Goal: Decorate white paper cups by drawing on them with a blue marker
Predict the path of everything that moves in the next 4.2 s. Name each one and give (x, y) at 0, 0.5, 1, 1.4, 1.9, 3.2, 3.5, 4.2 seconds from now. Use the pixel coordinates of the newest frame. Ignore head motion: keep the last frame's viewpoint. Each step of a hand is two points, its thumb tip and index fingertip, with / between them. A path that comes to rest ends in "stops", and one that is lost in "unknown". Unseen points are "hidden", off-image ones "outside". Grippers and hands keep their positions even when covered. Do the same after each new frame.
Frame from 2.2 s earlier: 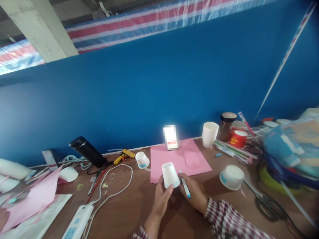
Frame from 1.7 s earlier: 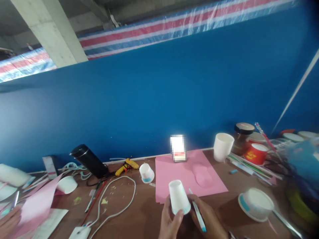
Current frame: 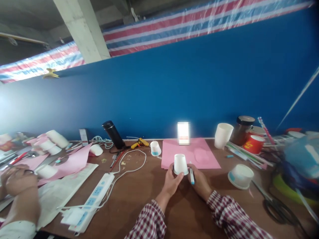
white paper cup: (180, 165) (180, 161) (174, 157) (174, 157) (178, 161) (181, 162) stops
white marker with blue end: (191, 175) (193, 174) (203, 174) (202, 172) (197, 171) (194, 174) stops
left hand: (183, 172)/(180, 164) (183, 167)/(178, 160) (173, 162)/(177, 161) (173, 162)/(176, 161) (180, 167)/(176, 162) (184, 169)/(178, 161) stops
right hand: (188, 173)/(185, 167) (189, 170)/(187, 164) (197, 168)/(193, 161) (196, 167)/(194, 161) (189, 166)/(189, 165) (187, 170)/(186, 170) stops

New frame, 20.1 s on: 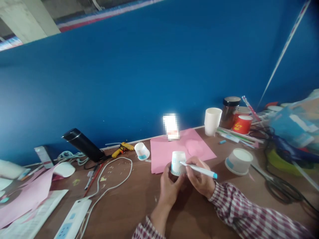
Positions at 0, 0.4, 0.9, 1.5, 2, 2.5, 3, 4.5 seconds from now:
white marker with blue end: (199, 170) (199, 170) (196, 175) (195, 175) (195, 172) (195, 172) (195, 170) (197, 170)
left hand: (185, 173)/(177, 162) (179, 170)/(172, 162) (177, 169)/(172, 161) (175, 168)/(173, 161) (177, 168)/(175, 162) (177, 169)/(175, 162) (179, 170)/(176, 163) (180, 170)/(176, 163)
right hand: (188, 165)/(187, 166) (188, 165)/(185, 163) (185, 170)/(182, 169) (184, 171)/(181, 168) (184, 169)/(182, 167) (184, 168)/(182, 167) stops

